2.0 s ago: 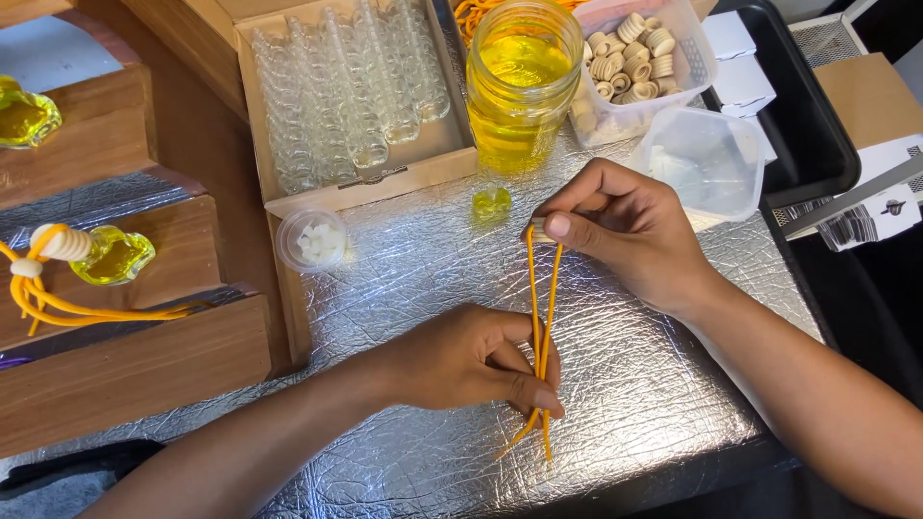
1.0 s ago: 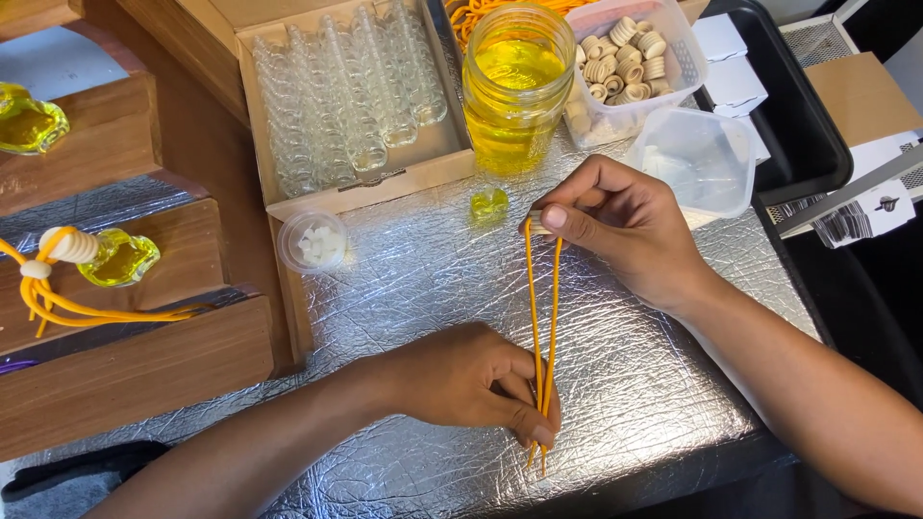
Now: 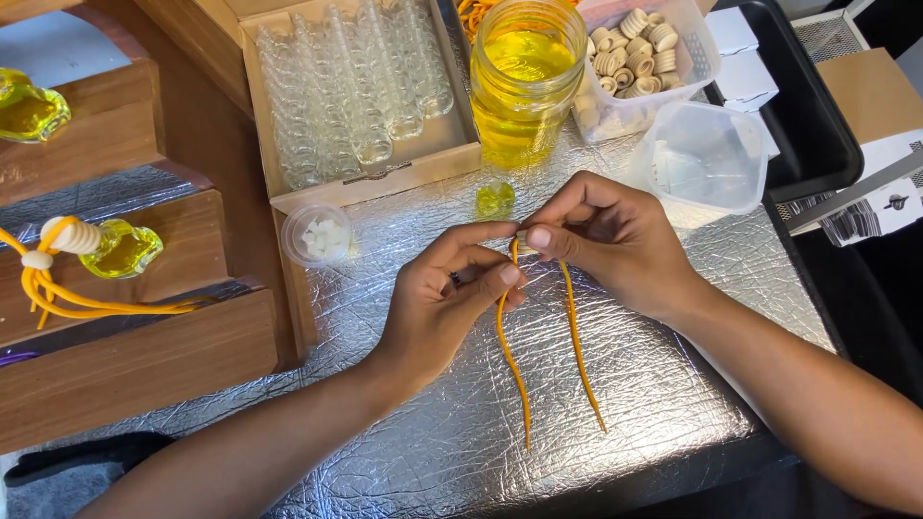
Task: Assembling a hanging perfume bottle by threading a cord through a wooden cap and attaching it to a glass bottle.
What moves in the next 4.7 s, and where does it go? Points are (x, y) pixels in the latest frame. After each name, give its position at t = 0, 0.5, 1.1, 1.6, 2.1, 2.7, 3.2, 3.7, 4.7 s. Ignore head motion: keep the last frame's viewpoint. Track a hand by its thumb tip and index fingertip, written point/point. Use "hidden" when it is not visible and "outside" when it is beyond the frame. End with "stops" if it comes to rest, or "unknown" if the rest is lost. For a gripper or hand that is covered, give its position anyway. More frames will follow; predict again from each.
orange cord: (515, 252) (518, 252) (521, 255) (522, 252) (516, 257) (534, 243) (537, 239) (535, 239) (518, 240)
ribbed wooden cap: (528, 242) (532, 239) (536, 241) (537, 238) (536, 248) (547, 229) (547, 219) (546, 222) (542, 227)
left hand: (512, 278)/(513, 231) (513, 280)/(518, 228) (515, 285)/(522, 232) (514, 282)/(522, 226) (508, 280)/(553, 262) (568, 427)/(580, 415) (568, 474)/(573, 465) (571, 478)/(578, 469) (496, 246)/(509, 202)
right hand: (535, 242)/(536, 230) (540, 237)/(544, 228) (540, 240)/(544, 232) (543, 238)/(548, 230) (547, 247)/(542, 236) (556, 228)/(556, 217) (558, 219)/(560, 210) (557, 222)/(559, 212) (550, 222)/(552, 218)

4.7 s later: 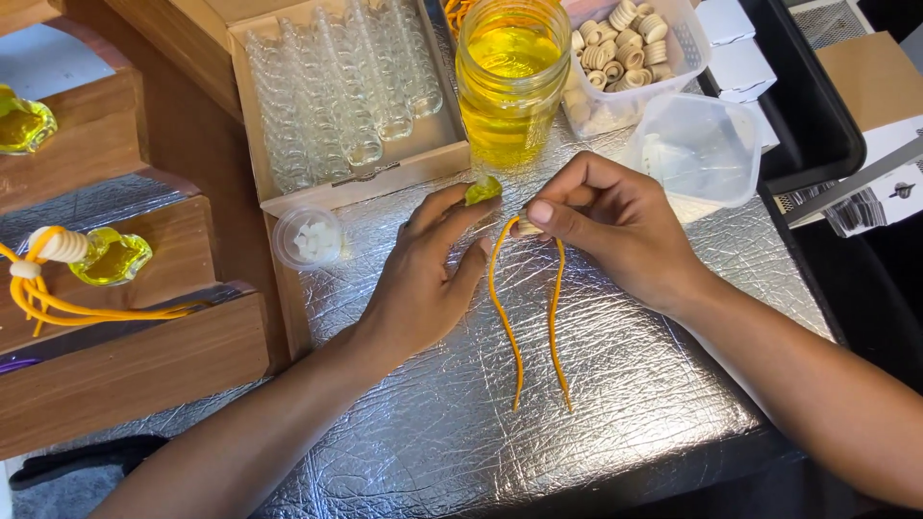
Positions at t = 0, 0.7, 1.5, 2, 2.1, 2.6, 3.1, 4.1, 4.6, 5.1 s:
orange cord: (503, 236) (495, 210) (491, 219) (491, 224) (491, 224) (490, 228) (484, 235) stops
ribbed wooden cap: (526, 223) (529, 207) (520, 220) (516, 224) (515, 223) (517, 225) (508, 239) (513, 234) (515, 231) (510, 240)
small glass bottle of yellow perfume: (483, 192) (516, 242) (512, 257) (504, 254) (505, 255) (510, 259) (507, 267) (509, 269) (515, 268) (504, 274)
left hand: (484, 244)/(496, 198) (513, 302)/(532, 263) (514, 287)/(511, 235) (481, 252)/(514, 239) (480, 250)/(516, 235) (492, 270)/(517, 238) (516, 300)/(517, 251) (492, 266)/(504, 251) (504, 282)/(506, 245) (483, 255)/(506, 249)
right hand: (534, 218)/(537, 214) (537, 200)/(548, 197) (532, 228)/(531, 206) (525, 236)/(523, 214) (527, 235)/(525, 213) (527, 235)/(524, 214) (517, 247)/(520, 228) (519, 242)/(522, 225) (522, 240)/(525, 223) (518, 247)/(518, 230)

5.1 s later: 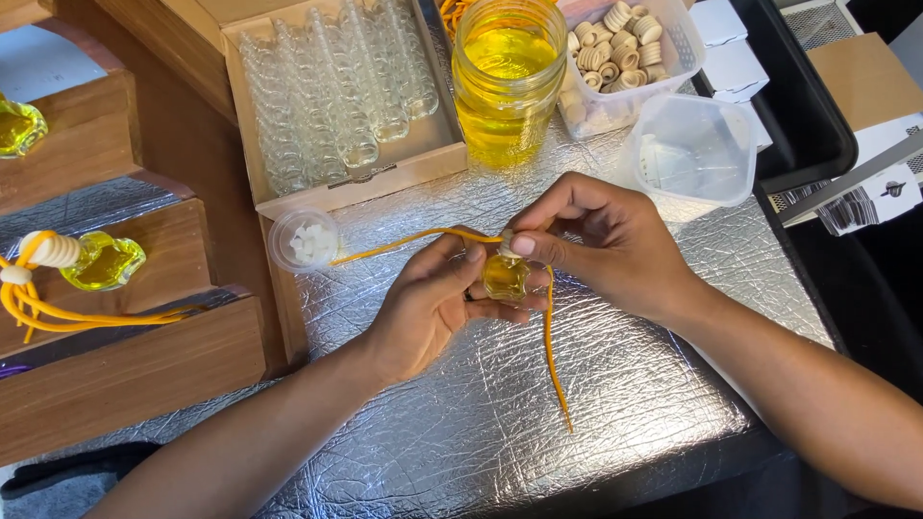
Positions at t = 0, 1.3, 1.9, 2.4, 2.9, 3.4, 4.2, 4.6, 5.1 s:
left hand: (483, 257)/(506, 252) (488, 278)/(527, 272) (501, 288)/(521, 252) (508, 290)/(525, 252) (518, 291)/(504, 277) (497, 284)/(523, 253) (490, 279)/(524, 265) (508, 311)/(516, 263) (513, 321)/(516, 273)
right hand: (519, 249)/(519, 232) (517, 257)/(499, 241) (525, 252)/(499, 231) (520, 251)/(497, 232) (512, 260)/(498, 241) (520, 258)/(511, 232) (523, 257)/(503, 245) (518, 269)/(509, 261) (518, 268)/(513, 260)

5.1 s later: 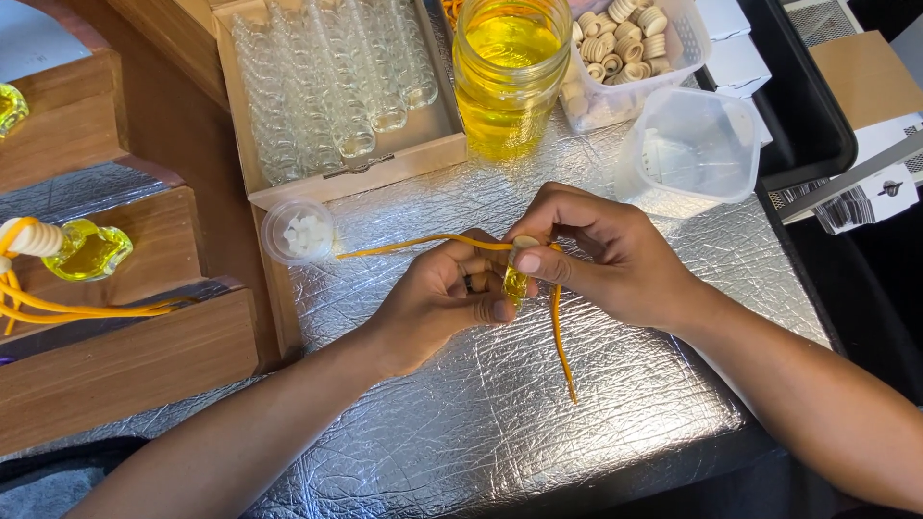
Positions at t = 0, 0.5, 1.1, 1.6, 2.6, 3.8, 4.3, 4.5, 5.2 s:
orange cord: (493, 247) (495, 250) (492, 240) (499, 208) (492, 207) (496, 208) (500, 257) (500, 254) (493, 251)
ribbed wooden cap: (524, 248) (524, 253) (521, 244) (528, 215) (519, 214) stops
small glass bottle of yellow perfume: (515, 284) (515, 288) (511, 273) (516, 242) (510, 230) stops
left hand: (514, 316)/(517, 267) (521, 323)/(509, 268) (525, 308)/(512, 257) (496, 269)/(471, 187) (489, 305)/(522, 290) (509, 308)/(498, 295) (478, 257)/(499, 255) (493, 266)/(494, 241) (493, 266)/(497, 247)
right hand: (521, 262)/(515, 254) (517, 269)/(521, 260) (510, 260)/(517, 252) (516, 231)/(515, 219) (561, 382)/(537, 358) (542, 278)/(539, 261) (530, 276)/(529, 260) (529, 269)/(528, 254) (513, 273)/(514, 260)

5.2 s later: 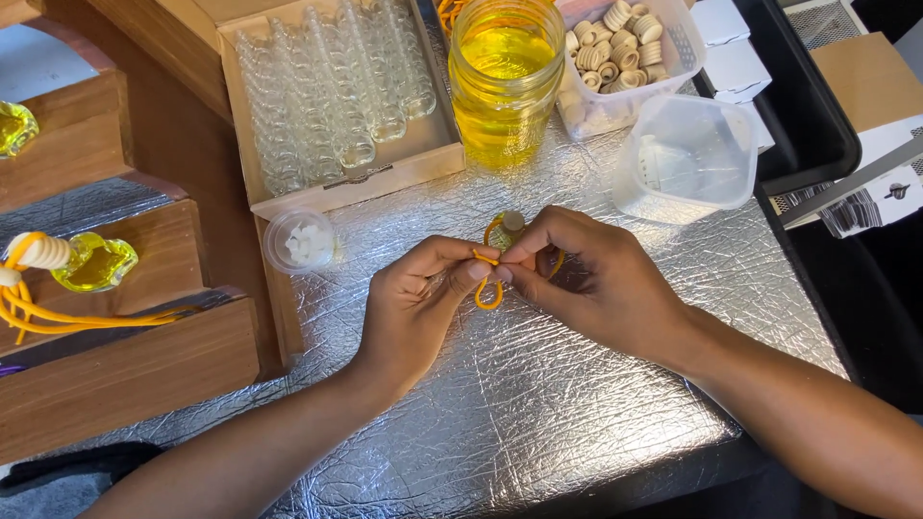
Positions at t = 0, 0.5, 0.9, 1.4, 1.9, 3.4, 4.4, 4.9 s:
orange cord: (486, 259) (489, 258) (485, 234) (503, 277) (506, 277) (497, 274) (496, 261) (494, 260)
left hand: (486, 274)/(491, 255) (490, 276)/(495, 279) (503, 292)/(512, 286) (505, 296)/(515, 284) (500, 287)/(525, 280) (495, 285)/(511, 293) (488, 281)/(504, 291) (484, 281)/(499, 292)
right hand: (505, 281)/(506, 268) (515, 272)/(498, 245) (508, 275)/(509, 269) (513, 269)/(515, 265) (516, 264)/(515, 258) (510, 273)/(499, 262) (571, 232)/(569, 207) (652, 20)/(607, 41)

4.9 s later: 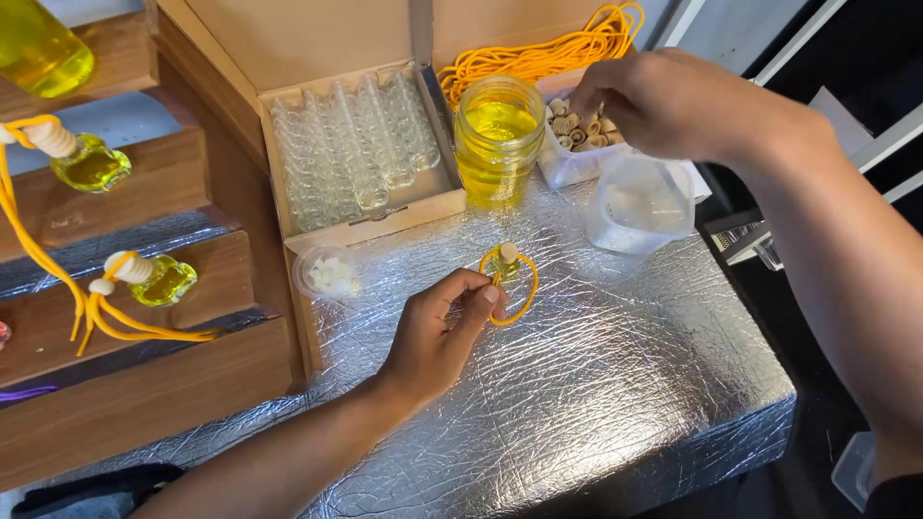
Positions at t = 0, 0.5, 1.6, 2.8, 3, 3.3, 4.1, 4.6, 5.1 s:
orange cord: (499, 280) (501, 278) (503, 279) (503, 279) (503, 277) (502, 279) (494, 248) (487, 253) (487, 253)
small wooden bead: hidden hidden hidden hidden (565, 133) (578, 215) (524, 281) (514, 288) (511, 287)
right hand: (609, 103)/(578, 116) (572, 150)/(592, 154) (561, 170)/(569, 174) (575, 165)/(570, 171) (581, 141)/(566, 140) (595, 225)/(572, 205) (542, 293)/(519, 273) (531, 304)/(510, 276) (532, 300)/(508, 273)

